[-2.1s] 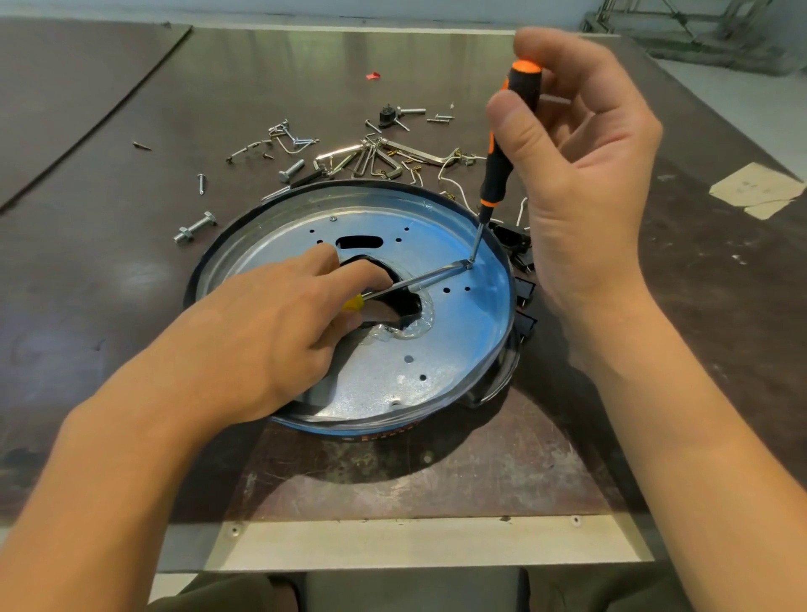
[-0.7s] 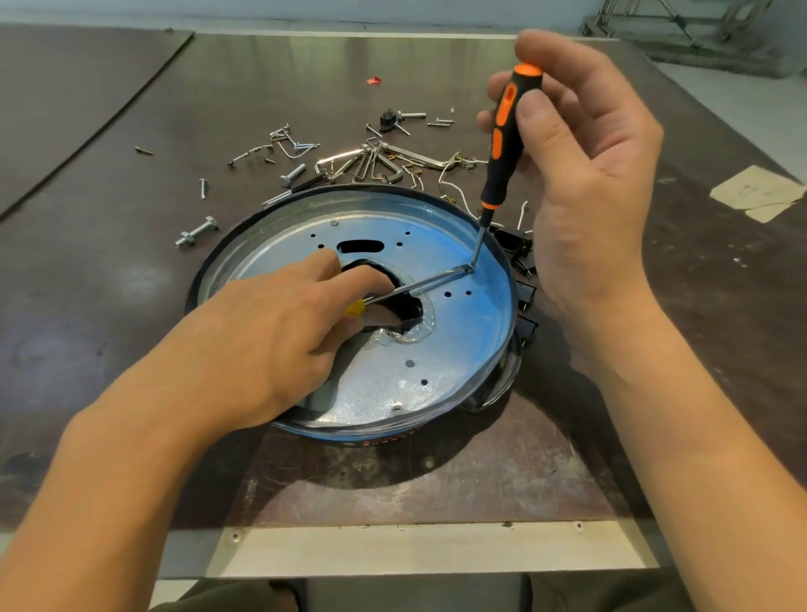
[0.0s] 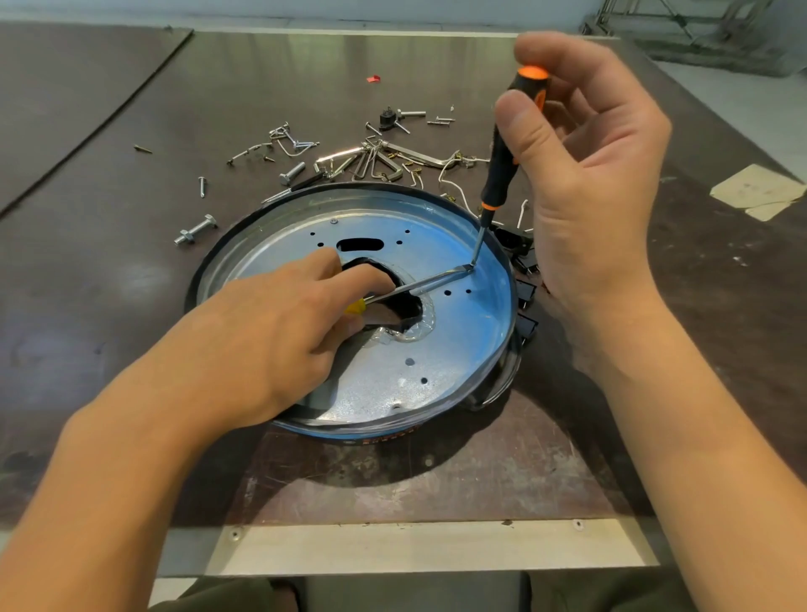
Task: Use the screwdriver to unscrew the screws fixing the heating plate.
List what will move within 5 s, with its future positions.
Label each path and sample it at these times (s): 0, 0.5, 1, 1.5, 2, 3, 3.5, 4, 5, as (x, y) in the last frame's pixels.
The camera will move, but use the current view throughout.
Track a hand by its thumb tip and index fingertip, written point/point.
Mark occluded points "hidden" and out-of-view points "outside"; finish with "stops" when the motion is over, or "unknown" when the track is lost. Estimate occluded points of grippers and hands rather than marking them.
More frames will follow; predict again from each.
right hand: (500, 109)/(517, 63) (535, 101)/(527, 57) (513, 104)/(515, 64) (497, 107)/(514, 61) (504, 121)/(515, 59) (479, 114)/(501, 65) (470, 124)/(500, 68) (524, 106)/(522, 59) (493, 112)/(512, 59)

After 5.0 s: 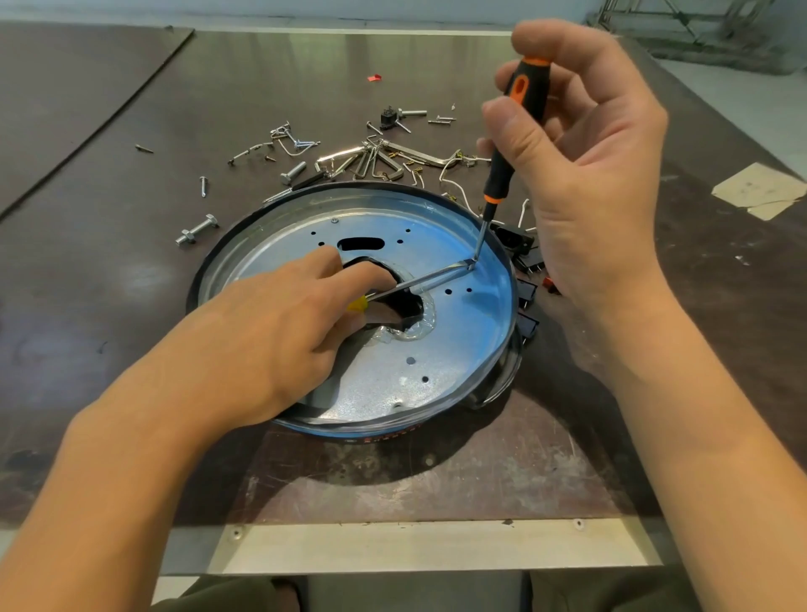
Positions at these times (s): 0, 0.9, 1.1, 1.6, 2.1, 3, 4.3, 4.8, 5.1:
black and orange screwdriver: (504, 156) (505, 248) (501, 241) (590, 201) (532, 214) (500, 238) (497, 247) (544, 188) (590, 116)
yellow-handled screwdriver: (372, 298) (374, 295) (372, 292) (375, 297) (375, 299) (338, 252) (339, 296) (339, 310) (339, 311)
round cooker base with metal plate: (358, 310) (358, 310) (358, 310) (358, 310) (357, 309) (368, 317) (359, 355) stops
left hand: (374, 311)/(399, 280) (375, 311)/(402, 274) (368, 311)/(399, 273) (375, 314)/(404, 273) (372, 313)/(407, 271) (335, 272)/(348, 241) (326, 297)/(363, 263) (352, 313)/(376, 289) (353, 313)/(376, 289)
right hand: (493, 112)/(512, 59) (474, 261)/(456, 255) (470, 245)/(455, 248) (543, 207)/(541, 214) (480, 204)/(481, 201) (482, 240)/(469, 226) (485, 257)/(455, 259) (473, 178)/(482, 205) (597, 37)/outside

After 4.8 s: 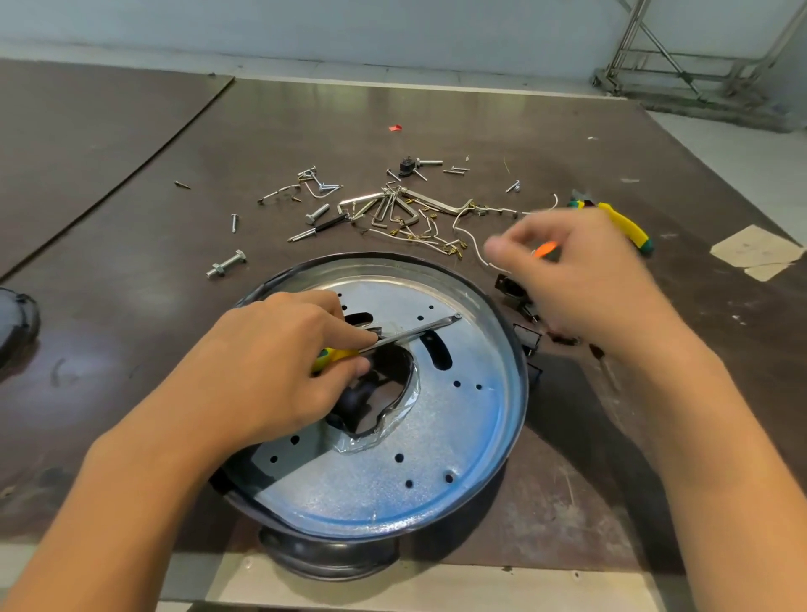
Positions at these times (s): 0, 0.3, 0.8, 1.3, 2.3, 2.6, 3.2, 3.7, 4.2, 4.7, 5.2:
black and orange screwdriver: (549, 252) (589, 201) (516, 242) (513, 244) (502, 241) (489, 235) (481, 234) (490, 231) stops
small screw: (356, 267) (356, 267) (356, 267) (356, 267) (457, 318) stops
left hand: (369, 356)/(391, 333) (370, 355)/(391, 333) (370, 353)/(390, 326) (370, 353)/(390, 327) (369, 353)/(392, 327) (370, 351)/(393, 325) (371, 354)/(391, 329) (363, 355)/(406, 320) stops
right hand: (485, 239)/(492, 263) (594, 141)/(641, 107) (515, 194)/(542, 171) (513, 194)/(536, 174) (486, 205)/(508, 178) (466, 220)/(484, 162) (470, 217)/(479, 158) (498, 202)/(499, 145) (497, 211)/(494, 149) (502, 195)/(501, 155) (499, 201)/(505, 150)

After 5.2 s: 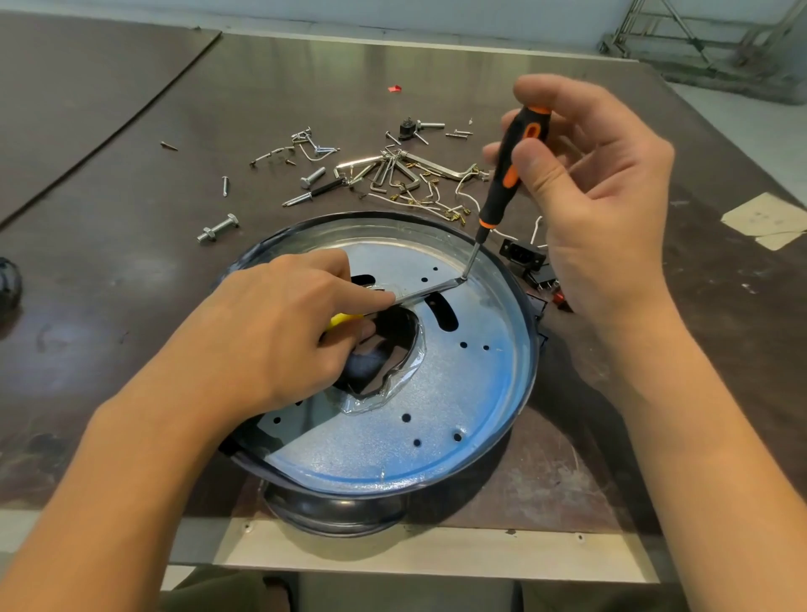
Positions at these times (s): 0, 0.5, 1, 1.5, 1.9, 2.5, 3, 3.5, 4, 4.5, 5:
right hand: (512, 151)/(520, 93) (524, 143)/(521, 98) (498, 148)/(514, 102) (526, 147)/(522, 95) (543, 135)/(523, 102) (519, 143)/(528, 102) (535, 133)/(528, 99) (516, 139)/(523, 93) (543, 133)/(532, 94) (519, 127)/(524, 101) (534, 135)/(531, 88)

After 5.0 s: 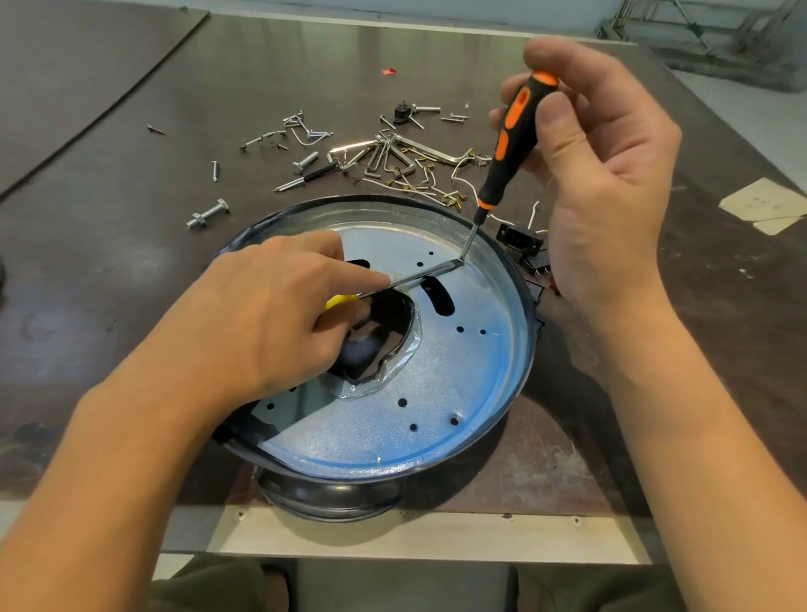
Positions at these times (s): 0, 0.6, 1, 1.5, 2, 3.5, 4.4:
right hand: (532, 110)/(530, 61) (504, 123)/(519, 69) (511, 132)/(521, 63) (509, 112)/(523, 65) (526, 110)/(534, 61) (549, 95)/(543, 55) (533, 115)/(541, 57)

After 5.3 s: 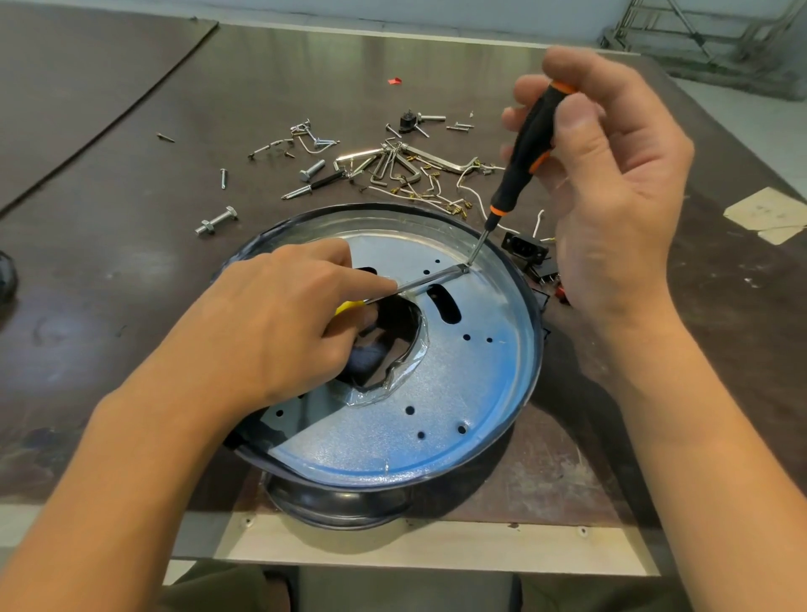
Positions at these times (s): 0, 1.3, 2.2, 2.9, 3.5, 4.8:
black and orange screwdriver: (518, 172) (515, 169) (509, 251) (498, 243) (493, 248) (549, 219)
yellow-handled screwdriver: (363, 303) (362, 303) (364, 302) (364, 302) (364, 303) (355, 278)
left hand: (366, 304)/(408, 271) (368, 305)/(409, 271) (368, 306)/(408, 274) (368, 305)/(406, 272) (374, 306)/(396, 267) (367, 281)/(364, 269)
right hand: (548, 120)/(548, 73) (499, 144)/(532, 76) (466, 271)/(459, 259) (458, 259)/(454, 258) (466, 257)/(456, 259) (512, 218)/(507, 216)

